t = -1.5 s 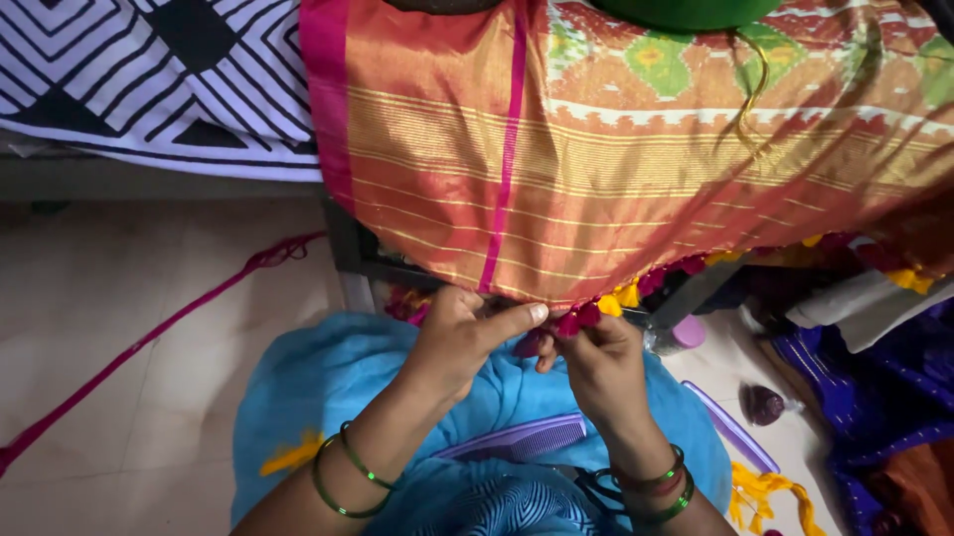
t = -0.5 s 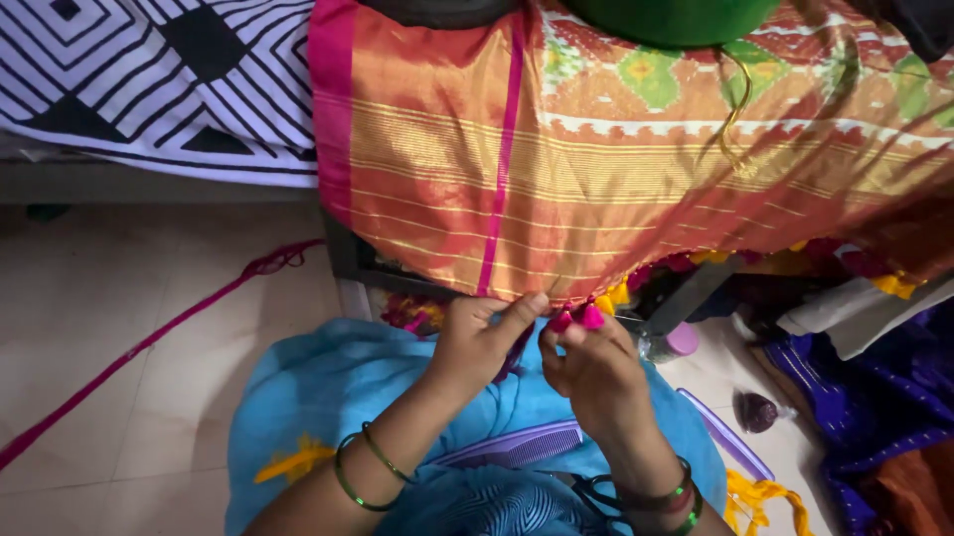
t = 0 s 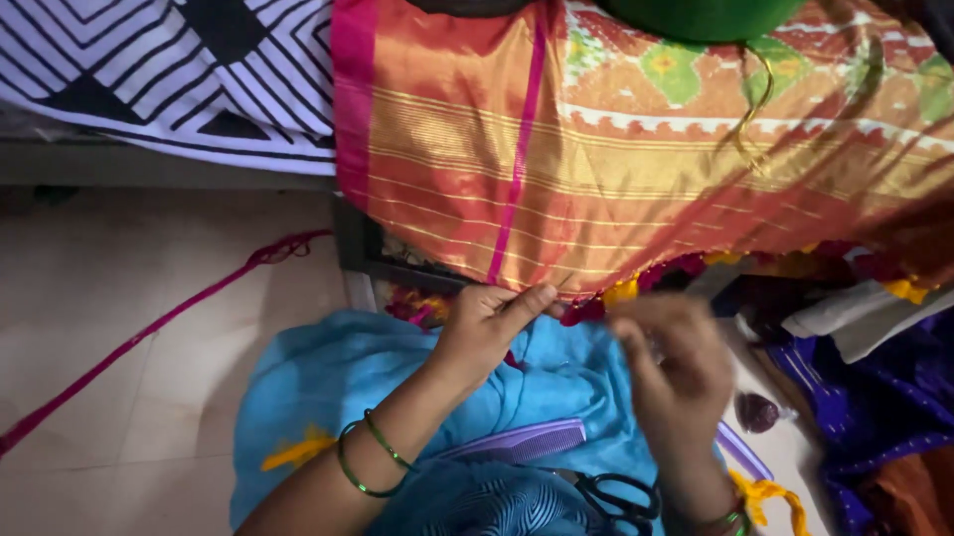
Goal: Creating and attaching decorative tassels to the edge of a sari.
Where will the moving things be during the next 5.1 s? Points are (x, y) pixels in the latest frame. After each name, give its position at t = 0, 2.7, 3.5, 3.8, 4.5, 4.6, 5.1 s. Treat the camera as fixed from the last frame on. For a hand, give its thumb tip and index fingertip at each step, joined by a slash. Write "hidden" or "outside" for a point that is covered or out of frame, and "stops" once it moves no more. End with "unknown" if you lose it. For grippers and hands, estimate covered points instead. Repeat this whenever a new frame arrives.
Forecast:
purple comb: (514, 441) (514, 441) (514, 441) (514, 441) (514, 441) (496, 457) (628, 315)
magenta thread bundle with needle: (511, 357) (585, 392) (485, 384) (507, 383) (510, 341) (515, 341) (506, 342)
orange and gold sari: (626, 152) (592, 150) (589, 148) (602, 153) (589, 161) (594, 153) (596, 128)
left hand: (545, 294)/(552, 309) (496, 290)/(504, 273) (482, 306)/(486, 295) (526, 291)/(530, 289) (542, 261)/(542, 241) (539, 255)/(541, 242) (521, 254)/(531, 265)
right hand: (603, 320)/(604, 319) (668, 488)/(654, 480) (518, 278)/(515, 263) (531, 310)/(512, 310) (516, 450)/(510, 435) (506, 457)/(502, 430) (606, 317)/(588, 280)

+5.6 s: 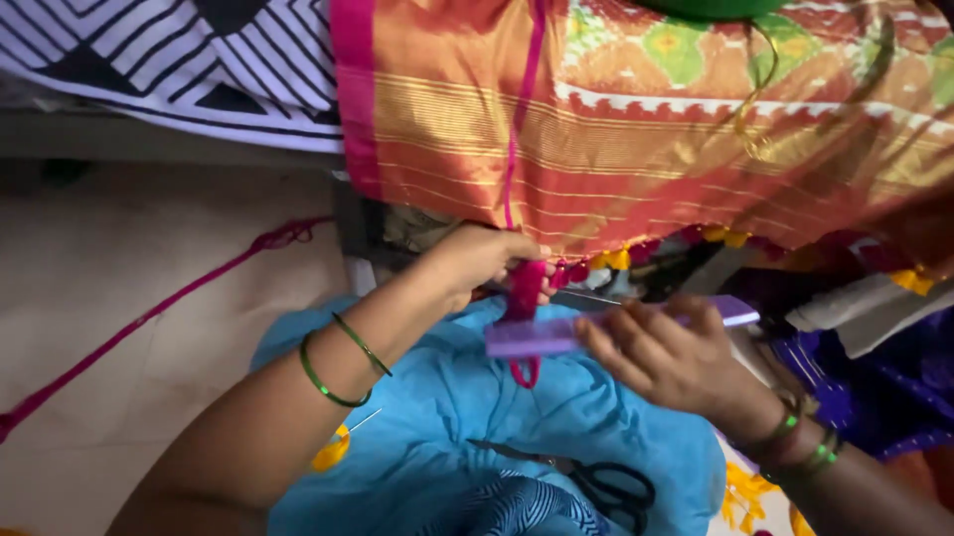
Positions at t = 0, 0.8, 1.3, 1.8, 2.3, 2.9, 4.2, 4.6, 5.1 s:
purple comb: (620, 326) (626, 292) (618, 342) (498, 431) stops
magenta thread bundle with needle: (523, 316) (516, 331) (522, 305) (539, 347) (531, 345) (529, 346) (527, 344) (532, 343) (538, 343)
thin gold thread strand: hidden hidden hidden hidden hidden hidden (723, 204) (604, 302) (588, 317)
orange and gold sari: (623, 128) (620, 132) (622, 133) (633, 145) (627, 151) (627, 159) (621, 152) (619, 152) (621, 139)
left hand: (542, 245)/(549, 260) (539, 251)/(548, 261) (543, 250)/(553, 257) (542, 303)/(557, 315) (549, 278)/(554, 289) (547, 296)/(539, 281) (551, 281)/(557, 284) (558, 282)/(560, 290) (553, 271)/(556, 289)
right hand: (609, 332)/(579, 313) (608, 312)/(591, 281) (603, 366)/(579, 344) (588, 294)/(556, 286) (549, 297)/(551, 279) (557, 294)/(541, 289) (736, 210)/(727, 202) (617, 311)/(621, 306) (592, 335)/(589, 332)

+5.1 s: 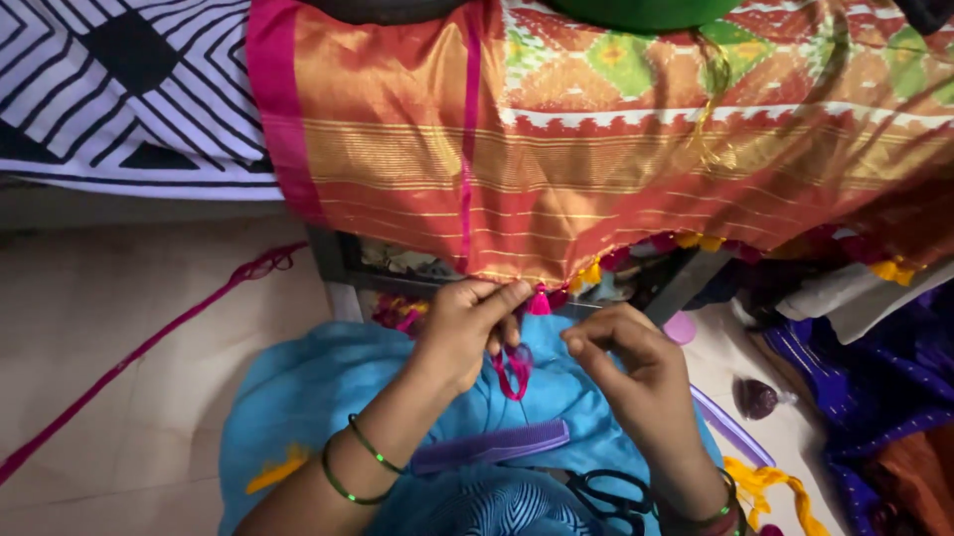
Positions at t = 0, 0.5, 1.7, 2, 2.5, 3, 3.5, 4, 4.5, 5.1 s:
magenta thread bundle with needle: (513, 363) (506, 366) (493, 370) (497, 370) (488, 371) (471, 384) (484, 371) (483, 377) (467, 394) (466, 385)
thin gold thread strand: (560, 333) (522, 349) (522, 347) (509, 350) (508, 298) (510, 296) (511, 295) (504, 298) stops
left hand: (522, 288)/(528, 305) (512, 288)/(521, 299) (516, 290)/(528, 304) (520, 291)/(528, 308) (522, 314)/(526, 311) (484, 290)/(489, 280) (502, 297)/(511, 290) (501, 298)/(503, 293) (497, 298)/(495, 290) (496, 301)/(493, 289)
right hand: (565, 354)/(561, 350) (542, 365)/(542, 365) (523, 375)/(528, 317) (519, 368)/(525, 346) (527, 292)/(505, 278) (486, 268)/(462, 250) (508, 309)/(504, 294) (523, 305)/(484, 285) (506, 267)/(486, 248) (528, 321)/(500, 307)

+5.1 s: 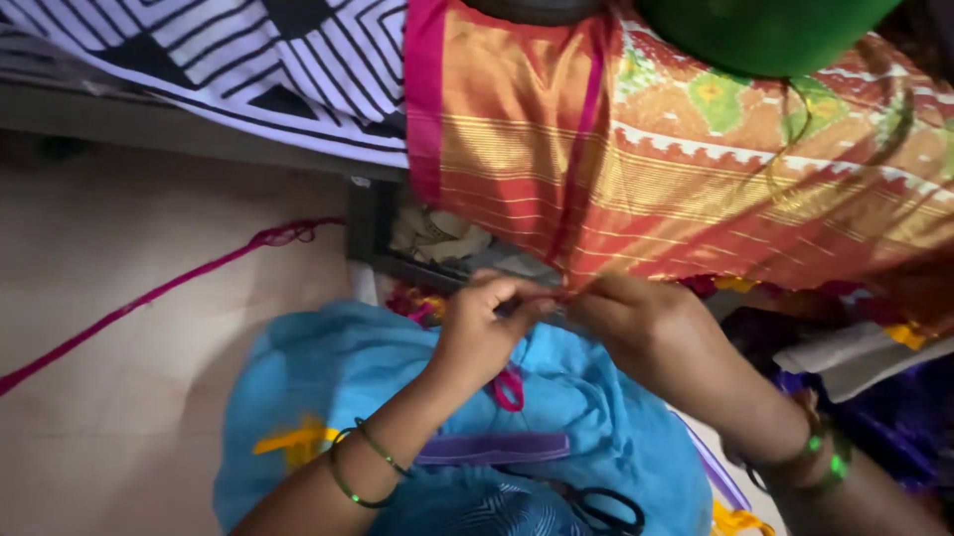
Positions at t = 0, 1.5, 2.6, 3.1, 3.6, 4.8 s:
magenta thread bundle with needle: (507, 383) (536, 353) (536, 372) (534, 365) (541, 366) (556, 359)
left hand: (548, 306)/(546, 294) (534, 275)/(527, 287) (568, 314)/(564, 304) (554, 304)/(551, 302) (562, 317)/(557, 313) (549, 307)/(548, 303)
right hand: (590, 329)/(567, 312) (574, 290)/(567, 295) (593, 313)/(591, 305) (577, 310)/(570, 291) (584, 313)/(590, 301) (582, 320)/(579, 311)

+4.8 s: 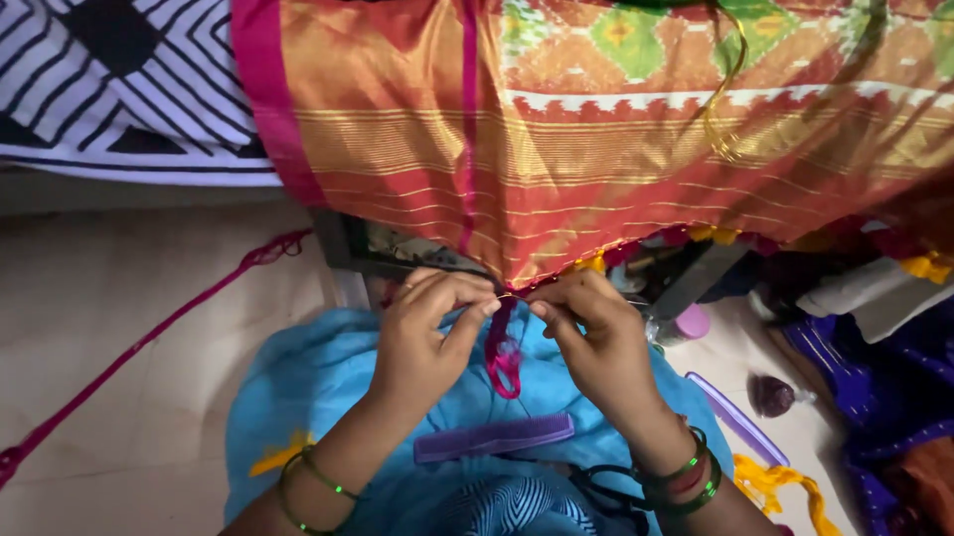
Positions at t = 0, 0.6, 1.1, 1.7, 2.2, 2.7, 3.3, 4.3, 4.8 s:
black-handled scissors: (577, 475) (577, 475) (577, 475) (577, 475) (577, 475) (577, 475) (577, 475) (656, 513) (632, 418)
thin gold thread strand: (514, 296) (517, 300) (515, 300) (512, 298) (510, 296) (521, 308) (510, 302) (500, 271) (485, 276)
left hand: (489, 303)/(485, 299) (491, 292)/(488, 293) (512, 314)/(509, 303) (477, 296)/(478, 297) (500, 301)/(495, 296) (513, 314)/(506, 307) (479, 296)/(473, 296) (487, 273)/(479, 283) (474, 277)/(469, 281)
right hand: (536, 308)/(532, 300) (543, 310)/(542, 301) (539, 304)/(532, 291) (498, 304)/(483, 283) (520, 307)/(518, 290) (535, 315)/(536, 300) (537, 315)/(544, 319) outside/(683, 520) (671, 507)/(664, 486)

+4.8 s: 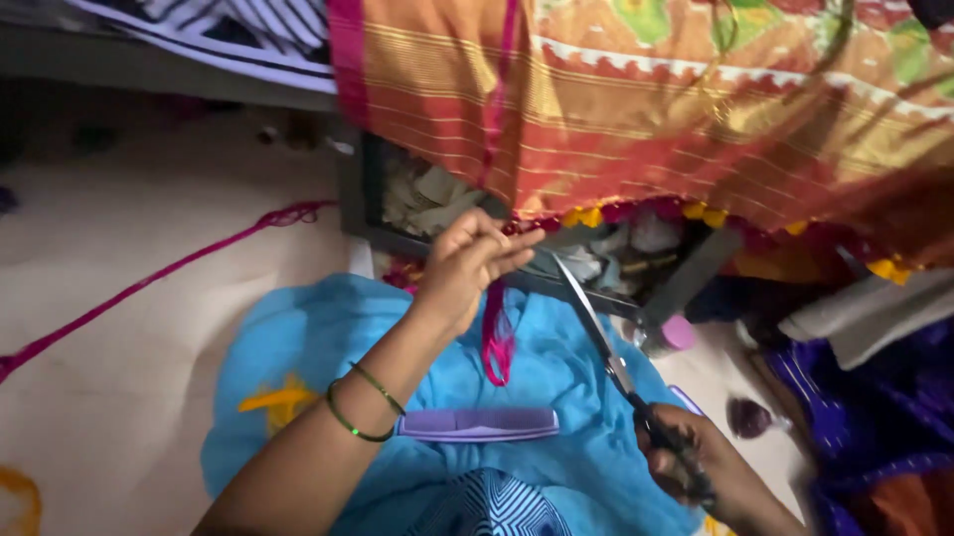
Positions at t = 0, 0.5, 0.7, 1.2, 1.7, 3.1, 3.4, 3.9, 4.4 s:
black-handled scissors: (626, 384) (591, 348) (602, 363) (758, 359) (727, 341) (779, 313) (770, 310) (756, 330) (705, 320)
magenta thread bundle with needle: (496, 333) (496, 333) (496, 333) (518, 311) (496, 310) (546, 313) (544, 312) (506, 305) (490, 315)
thin gold thread strand: (511, 234) (490, 236) hidden hidden hidden hidden hidden hidden hidden
orange and gold sari: (604, 89) (604, 89) (604, 89) (597, 78) (600, 73) (608, 81) (607, 79) (587, 76) (579, 91)
left hand: (501, 234)/(497, 236) (474, 239)/(473, 242) (482, 216)/(483, 205) (544, 203)/(569, 208) (522, 189)/(555, 195) (556, 217)/(606, 228) (553, 216)/(607, 228) (493, 216)/(553, 224) (501, 224)/(512, 230)
right hand: (655, 463)/(649, 454) (611, 411)/(625, 409) (618, 430)/(634, 415) (786, 433)/(776, 395) (764, 403)/(757, 377) (815, 381)/(798, 333) (807, 376)/(795, 325) (796, 404)/(774, 334) (745, 379)/(730, 322)

